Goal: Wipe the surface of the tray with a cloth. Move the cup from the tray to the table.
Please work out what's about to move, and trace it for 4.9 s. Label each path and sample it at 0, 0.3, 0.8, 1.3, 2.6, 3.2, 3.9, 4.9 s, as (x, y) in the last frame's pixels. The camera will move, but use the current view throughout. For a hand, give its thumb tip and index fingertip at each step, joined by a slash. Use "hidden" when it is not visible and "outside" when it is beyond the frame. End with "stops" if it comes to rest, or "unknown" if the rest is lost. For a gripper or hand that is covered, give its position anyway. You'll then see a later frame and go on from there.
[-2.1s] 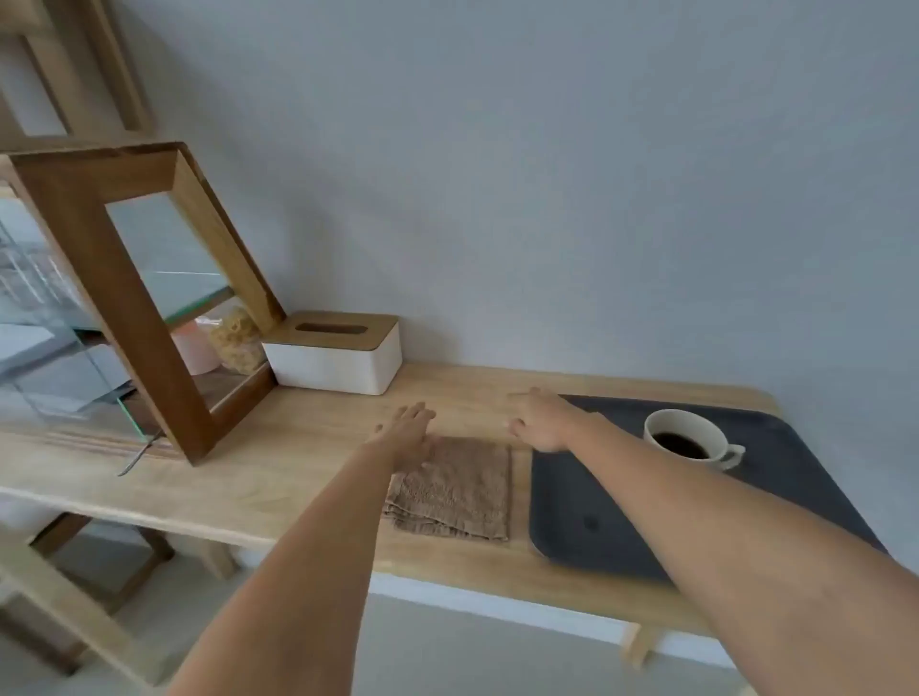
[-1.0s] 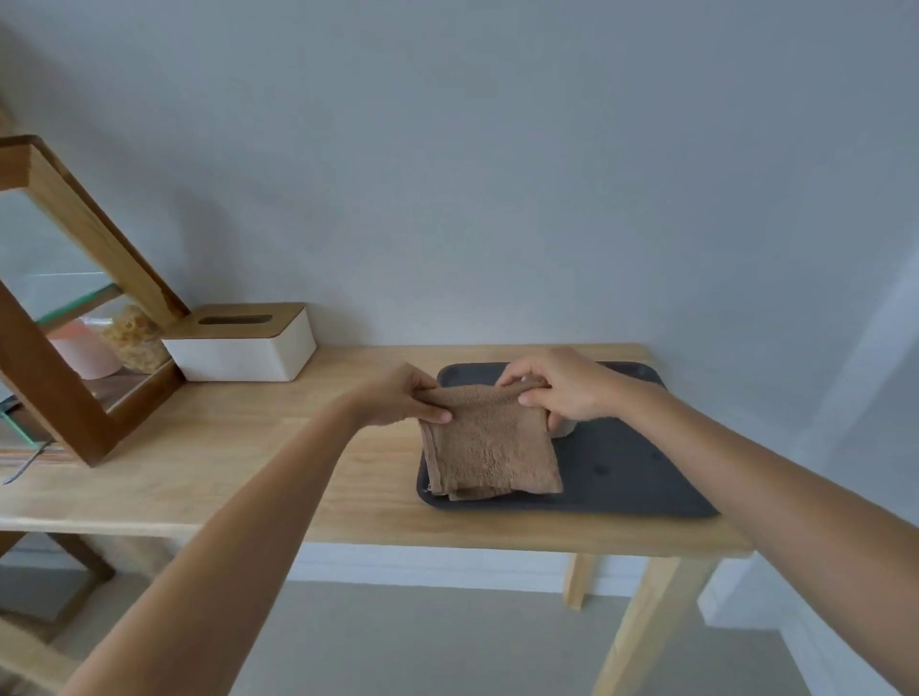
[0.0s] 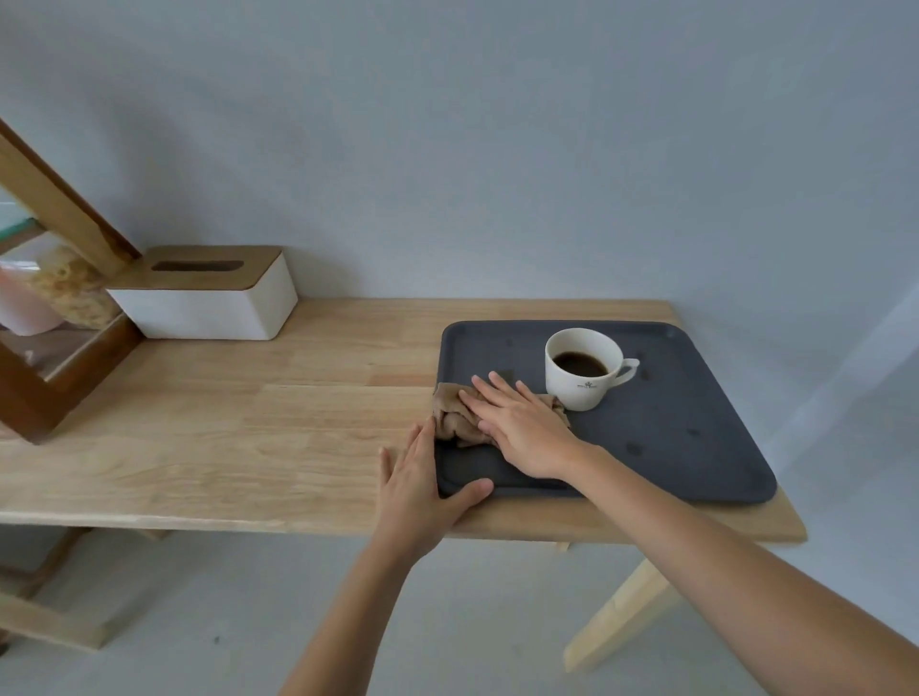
brown cloth: (488, 415) (474, 367) (474, 341) (479, 404) (617, 449) (660, 447) (660, 447) (650, 439)
white coffee cup: (583, 369) (583, 369) (583, 369) (583, 369) (583, 369) (583, 369) (522, 337) (482, 328)
left hand: (487, 474)/(427, 408) (485, 472)/(424, 408) (483, 471)/(423, 406) (484, 471)/(425, 409) (481, 476)/(428, 415) (530, 417)/(486, 370) (516, 359)/(498, 329) (532, 433)/(483, 394)
right hand: (485, 418)/(464, 386) (472, 369)/(461, 342) (475, 337)/(460, 321) (463, 411)/(465, 373) (648, 456)/(592, 420) (656, 392)/(655, 346) (544, 359)/(541, 316) (650, 454)/(624, 405)

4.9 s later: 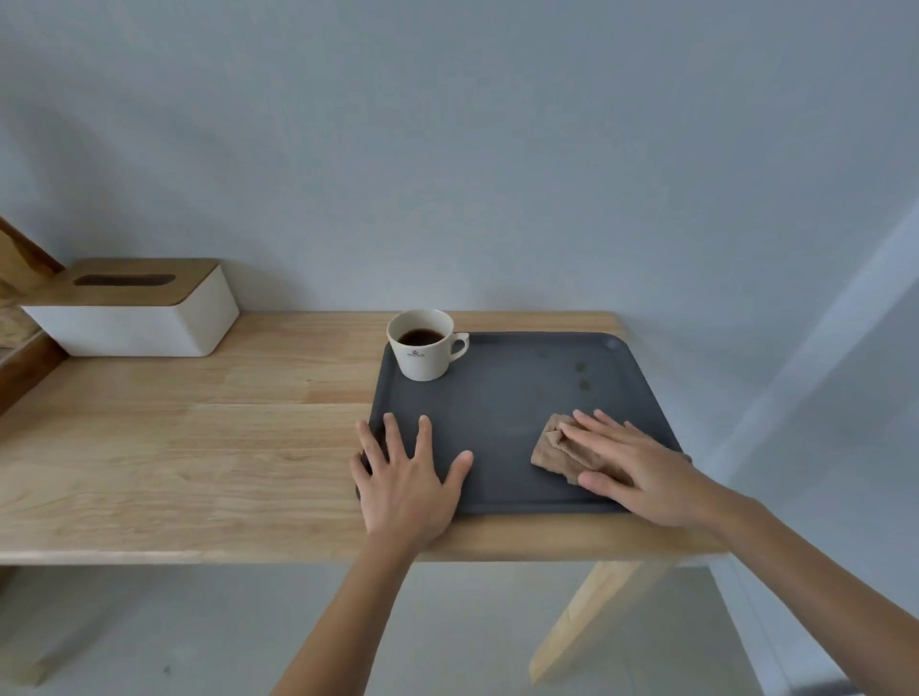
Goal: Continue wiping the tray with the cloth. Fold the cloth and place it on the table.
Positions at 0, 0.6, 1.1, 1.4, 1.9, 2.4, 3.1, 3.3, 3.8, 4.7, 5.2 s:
brown cloth: (589, 453) (526, 367) (553, 438) (573, 407) (556, 388) (580, 366) (582, 432) (582, 429) (621, 413) (207, 399) (207, 358)
left hand: (466, 452)/(421, 412) (475, 465)/(424, 415) (474, 459)/(422, 414) (476, 462)/(426, 414) (471, 460)/(421, 412) (473, 459)/(424, 411) (471, 455)/(426, 410) (502, 445)/(501, 386) (583, 393)/(573, 393) (207, 331)/(222, 334) (200, 357)/(183, 341)
right hand: (580, 471)/(559, 421) (499, 373)/(491, 345) (533, 448)/(519, 401) (557, 408)/(554, 371) (534, 389)/(525, 358) (564, 364)/(566, 336) (621, 455)/(609, 416) (607, 483)/(595, 444) (656, 345)/(633, 338) (284, 361)/(313, 373) (281, 358)/(261, 346)

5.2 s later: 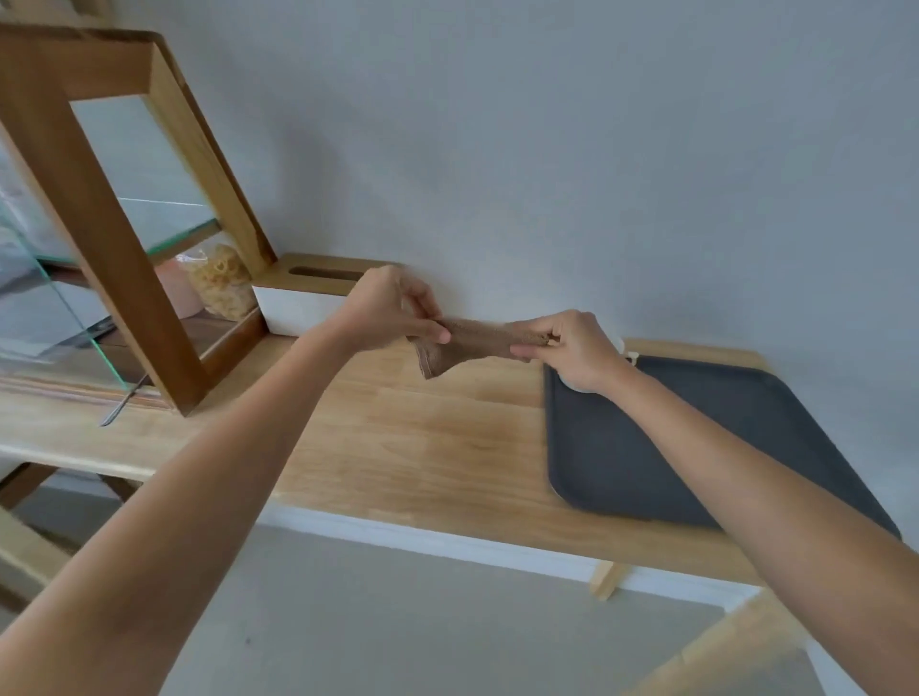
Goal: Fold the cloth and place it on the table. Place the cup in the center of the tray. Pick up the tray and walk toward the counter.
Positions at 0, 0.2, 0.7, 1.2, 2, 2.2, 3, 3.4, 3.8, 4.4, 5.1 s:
brown cloth: (474, 343) (477, 437) (480, 441) (502, 442) (502, 442) (502, 442) (502, 442) (502, 442) hidden hidden hidden
white coffee cup: (600, 356) (600, 356) (600, 356) (600, 356) (681, 389) (696, 402) (678, 407) (758, 423) outside hidden hidden
dark gray tray: (696, 438) (696, 438) (696, 438) (696, 438) (696, 438) (696, 438) (682, 445) (751, 465) outside hidden hidden
left hand: (450, 342)/(436, 327) (444, 471)/(433, 453) (438, 486)/(447, 422) (569, 379)/(557, 342) (682, 409)/(655, 373) (701, 424)/(672, 385) (557, 398)/(550, 390) (610, 385)/(606, 383) outside/(912, 449) outside outside
right hand: (508, 352)/(496, 339) (519, 474)/(503, 442) (506, 492)/(504, 436) (617, 379)/(637, 344) (716, 413)/(713, 381) (732, 428)/(731, 395) (831, 462)/(813, 429) outside outside unknown

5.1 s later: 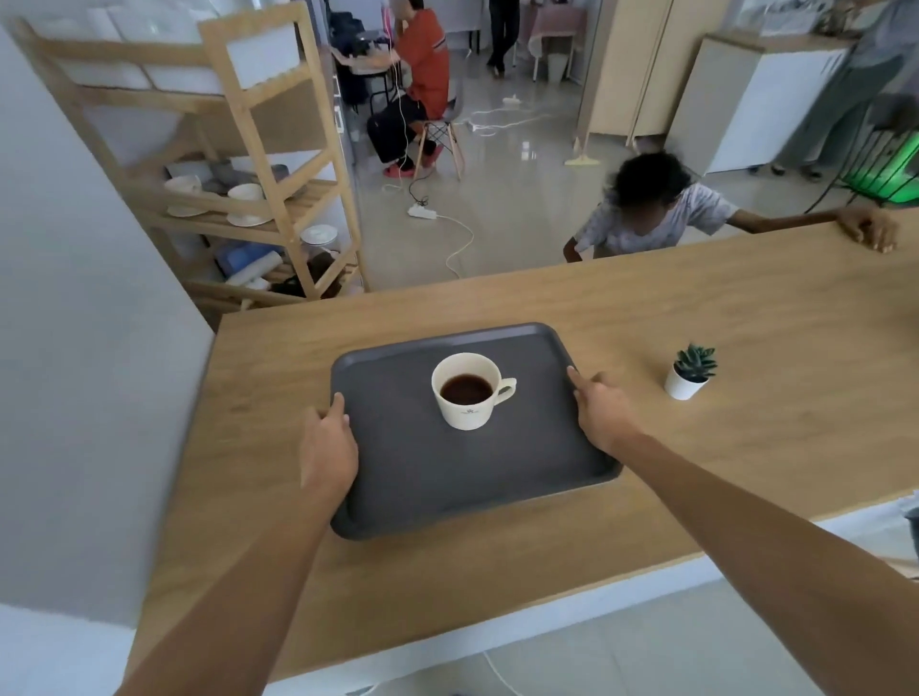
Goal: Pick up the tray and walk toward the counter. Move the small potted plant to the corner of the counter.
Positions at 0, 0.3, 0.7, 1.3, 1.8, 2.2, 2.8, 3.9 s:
small succulent in white pot: (689, 373) (689, 373) (689, 373) (691, 372) (692, 371) (619, 303) (273, 306) (230, 305)
left hand: (341, 413)/(334, 393) (352, 402)/(344, 386) (357, 409)/(349, 393) (527, 311)/(521, 288) (684, 369)/(680, 372) (606, 299)/(614, 305) (241, 306)/(267, 308) (233, 308)/(239, 315)
right hand: (579, 392)/(569, 367) (565, 380)/(556, 360) (563, 384)/(555, 364) (671, 335)/(664, 320) (723, 382)/(705, 377) (652, 308)/(631, 307) (297, 298)/(288, 305) (315, 280)/(309, 288)

